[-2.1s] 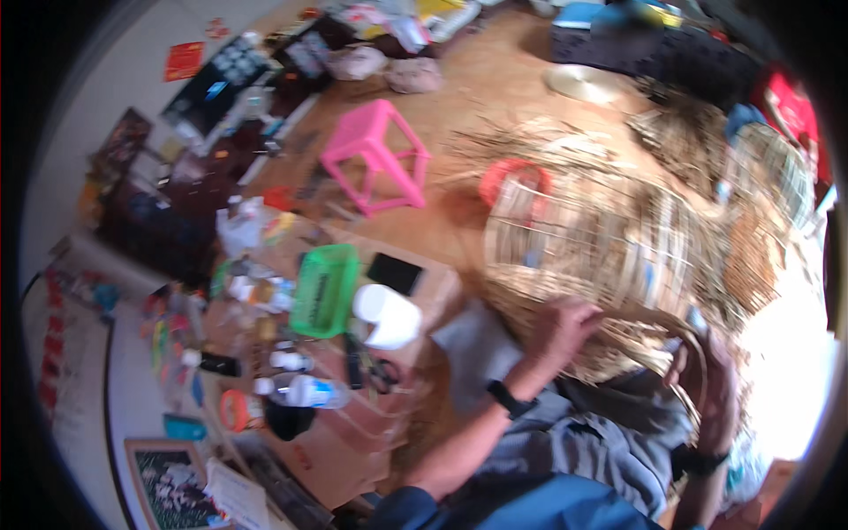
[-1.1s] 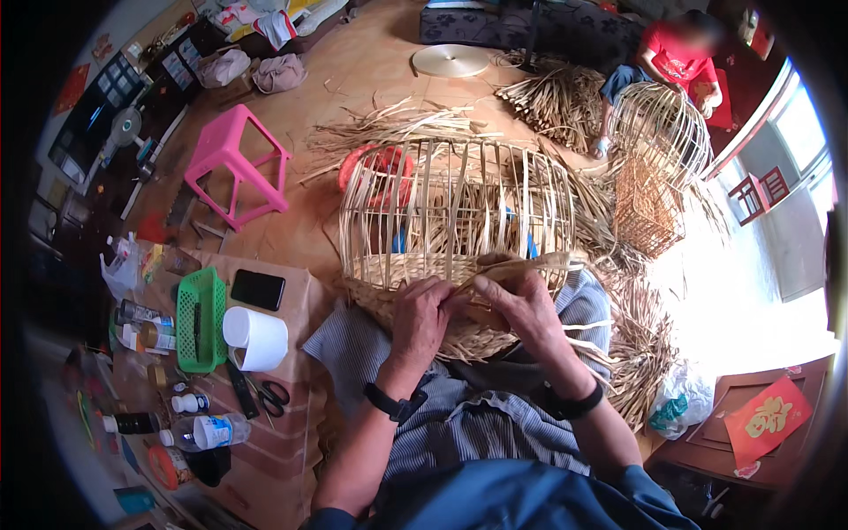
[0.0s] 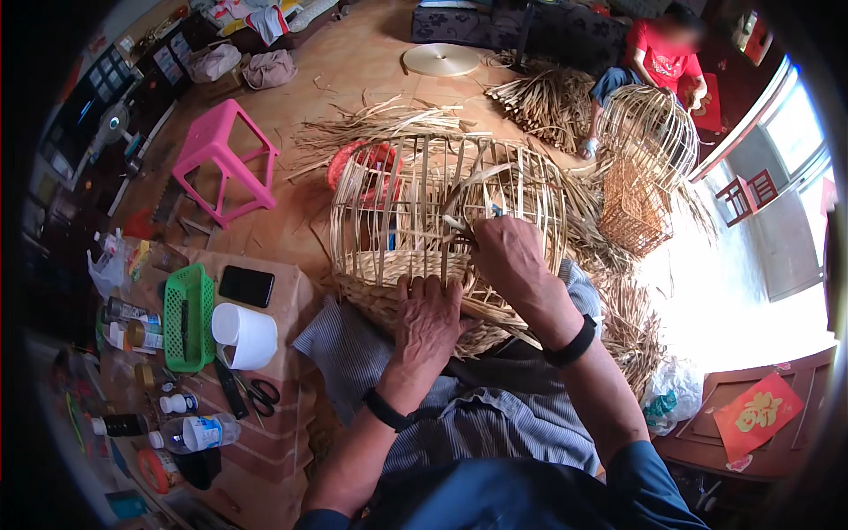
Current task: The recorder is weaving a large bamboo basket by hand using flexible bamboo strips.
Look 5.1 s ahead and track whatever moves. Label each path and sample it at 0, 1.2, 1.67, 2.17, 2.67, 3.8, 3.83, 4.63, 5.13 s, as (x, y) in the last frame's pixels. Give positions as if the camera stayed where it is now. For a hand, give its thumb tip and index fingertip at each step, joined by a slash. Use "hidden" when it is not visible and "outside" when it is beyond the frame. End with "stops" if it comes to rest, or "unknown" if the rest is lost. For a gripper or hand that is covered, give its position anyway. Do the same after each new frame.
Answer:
large partly woven bamboo basket: (448, 238) (457, 233) (459, 235) (478, 234) (480, 232) (482, 224) (483, 224) (459, 236) (451, 235)
bunch of flexible weaving strips: (470, 225) (502, 286) (508, 310) (518, 318) (497, 324) (497, 324) (498, 324) (513, 313) (492, 308)
single flexible bamboo strip: hidden hidden hidden hidden hidden (638, 390) (639, 390) (533, 313) (505, 308)
left hand: (471, 321)/(452, 285) (442, 317)/(443, 286) (458, 303)/(457, 286) (434, 295)/(432, 284) (424, 294)/(417, 282) (425, 296)/(414, 283) (427, 296)/(416, 284) (451, 294)/(451, 277) (459, 292)/(466, 271)
right hand: (479, 240)/(481, 242) (496, 299)/(492, 307) (507, 302)/(501, 327) (598, 314)/(575, 338) (619, 399)/(612, 405) (629, 396)/(630, 405) (630, 395)/(632, 404) (550, 341)/(549, 336) (518, 327)/(517, 329)

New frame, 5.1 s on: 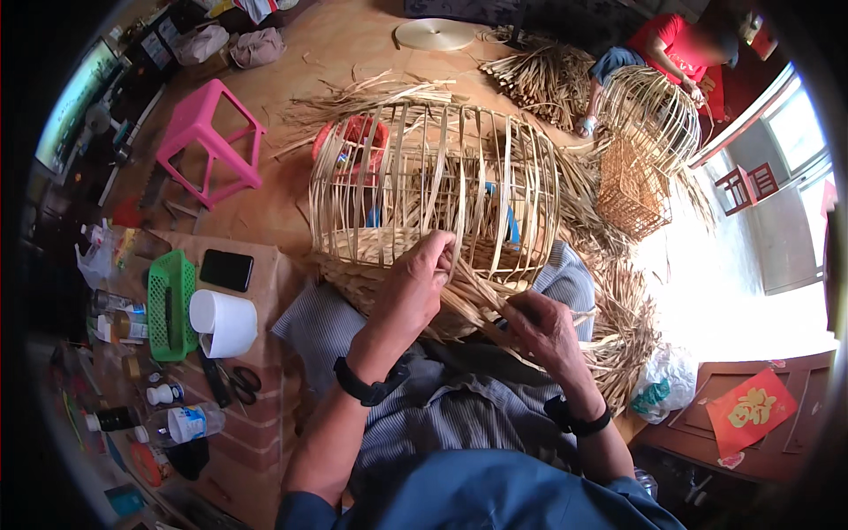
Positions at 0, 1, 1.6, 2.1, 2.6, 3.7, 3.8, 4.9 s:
large partly woven bamboo basket: (435, 212) (453, 214) (448, 214) (439, 213) stops
bunch of flexible weaving strips: (480, 291) (480, 296) (484, 298) (491, 303) (483, 301) (508, 269) (510, 263) (483, 174)
left hand: (444, 274)/(451, 251) (433, 280)/(444, 266) (437, 280)/(449, 263) (440, 277)/(454, 263) (440, 288)/(452, 265) (449, 284)/(447, 263) (449, 282)/(447, 261) (461, 258)/(446, 268)
right hand: (507, 312)/(507, 314) (504, 312)/(513, 292) (496, 335)/(512, 311) (480, 334)/(490, 311) (467, 320)/(465, 340) (478, 293)/(478, 268) (468, 273)/(469, 250) (473, 195)/(477, 192)

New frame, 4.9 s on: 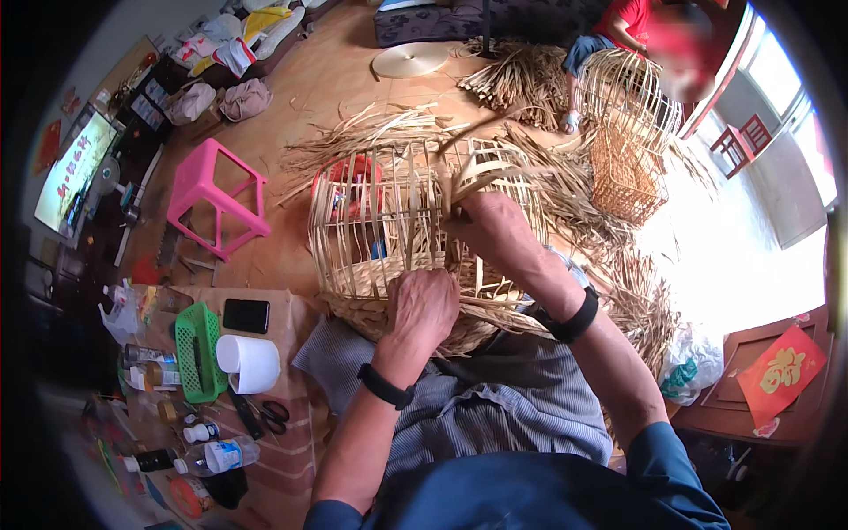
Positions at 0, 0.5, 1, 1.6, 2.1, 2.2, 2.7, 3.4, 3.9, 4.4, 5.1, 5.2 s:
large partly woven bamboo basket: (427, 241) (428, 238) (422, 243) (427, 235) (438, 227) (437, 226) (438, 225) (435, 232) (422, 246) stops
bunch of flexible weaving strips: (457, 196) (448, 228) (462, 229) (482, 293) (480, 261) (488, 251) (495, 280) (505, 274) (496, 275) (463, 287) (484, 276) (474, 303)
left hand: (452, 278)/(441, 288) (461, 294)/(446, 293) (469, 281)/(453, 293) (459, 285)/(446, 298) (448, 302)/(441, 284) (447, 303)/(439, 290) (452, 313)/(447, 299) (460, 301)/(449, 292) (466, 300)/(457, 304) (420, 298)/(410, 302) stops
right hand: (451, 218)/(455, 214) (448, 242)/(450, 238) (465, 247)/(472, 219) (504, 326)/(511, 315) (489, 276)/(497, 268) (498, 253)/(502, 254) (505, 294)/(503, 311) (525, 281)/(514, 302) (511, 281)/(512, 295) (485, 323)/(478, 326) (510, 295)/(507, 314) (556, 273)/(541, 288)

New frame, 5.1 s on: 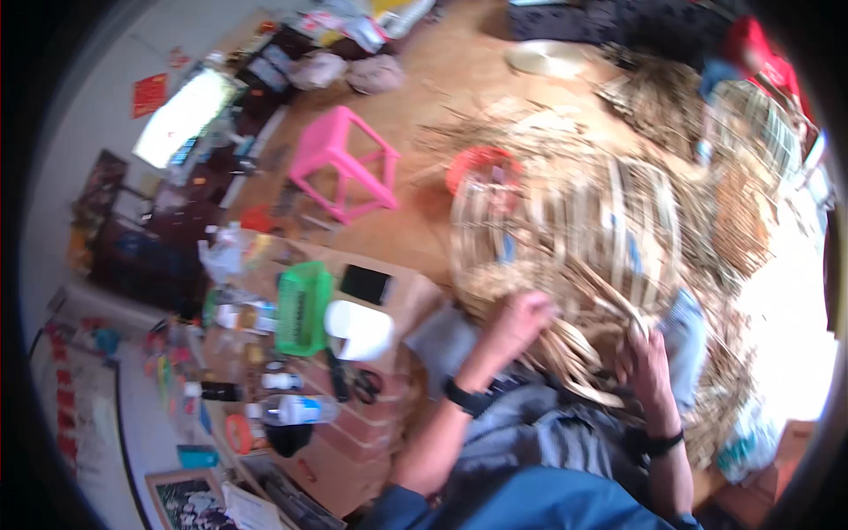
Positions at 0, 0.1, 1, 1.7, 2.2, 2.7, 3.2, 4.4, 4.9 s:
bunch of flexible weaving strips: (612, 299) (598, 325) (608, 344) (597, 341) (586, 331) (576, 334) (567, 319) (563, 328) (556, 322)
left hand: (558, 309)/(543, 316) (551, 308)/(540, 312) (537, 324)/(555, 304) (543, 316)/(562, 297) (541, 314)/(563, 288) (545, 311)/(567, 289) (539, 308)/(561, 291) (553, 308)/(551, 307) (549, 299)/(556, 293)
right hand: (631, 324)/(623, 343) (677, 314)/(660, 325) (686, 359)/(672, 364) (653, 384)/(656, 388) (556, 358)/(568, 337) (553, 363)/(554, 347) (564, 329)/(566, 307) (562, 333)/(566, 319) (560, 353)/(560, 324)

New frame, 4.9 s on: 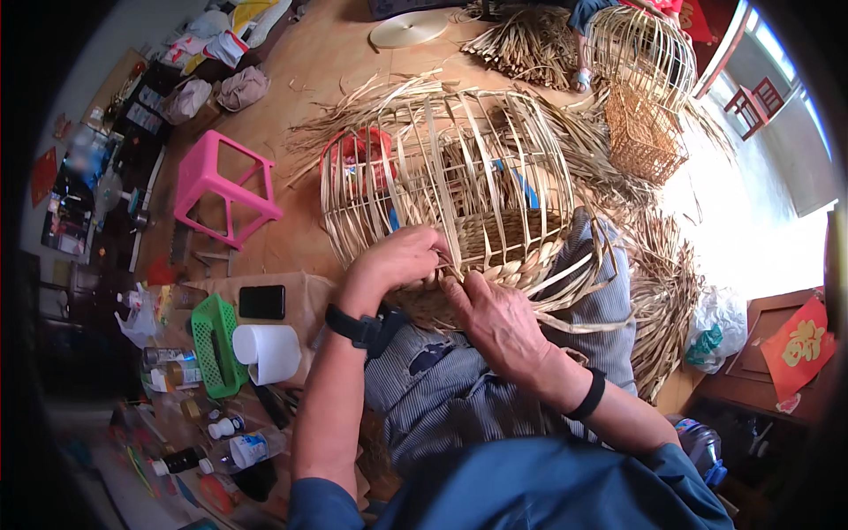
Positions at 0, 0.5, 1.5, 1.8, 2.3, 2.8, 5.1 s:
bunch of flexible weaving strips: (453, 281) (451, 288) (453, 262) (461, 260) (474, 230) (483, 215) (481, 198)
left hand: (439, 260)/(448, 251) (432, 248)/(435, 242) (438, 246)/(444, 204) (447, 244)/(448, 208) (460, 237)/(455, 215) (462, 243)/(460, 223) (438, 243)/(433, 253)
right hand: (466, 311)/(455, 281) (467, 346)/(456, 313) (462, 241)/(462, 214) (468, 243)/(468, 238) (484, 203)/(476, 184) (515, 183)/(504, 181) (487, 243)/(471, 217)

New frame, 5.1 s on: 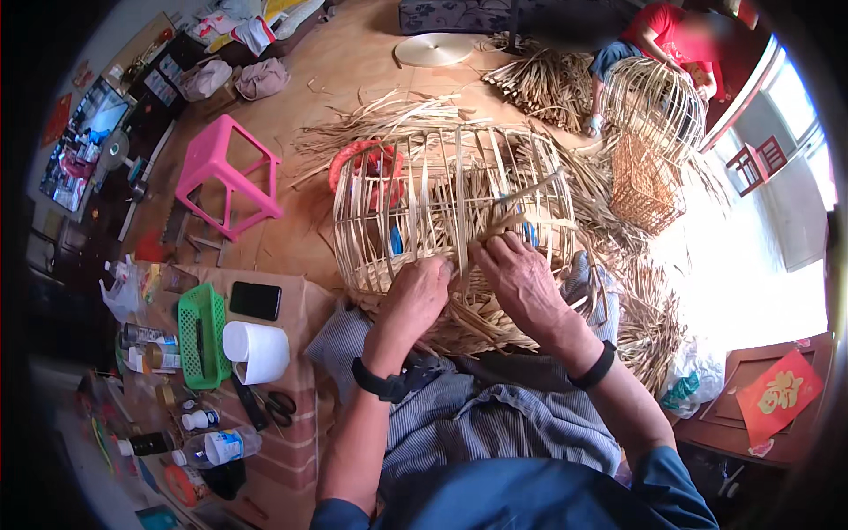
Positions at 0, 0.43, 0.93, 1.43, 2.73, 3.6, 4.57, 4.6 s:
bunch of flexible weaving strips: (493, 232) (502, 247) (492, 251) (486, 266) (478, 301) (489, 310) (477, 326) (478, 328)
left hand: (445, 269)/(438, 278) (463, 310)/(460, 289) (464, 311)/(460, 292) (462, 310)/(460, 293) (461, 298)/(463, 287) (466, 301)/(464, 288) (464, 295)/(457, 284) (464, 294)/(456, 283)
right hand: (493, 276)/(482, 249) (490, 293)/(495, 290) (486, 291)/(481, 277) (489, 301)/(492, 290) (479, 315)/(488, 305) (492, 329)/(499, 329) (482, 367)/(489, 366) (485, 364)/(493, 363)

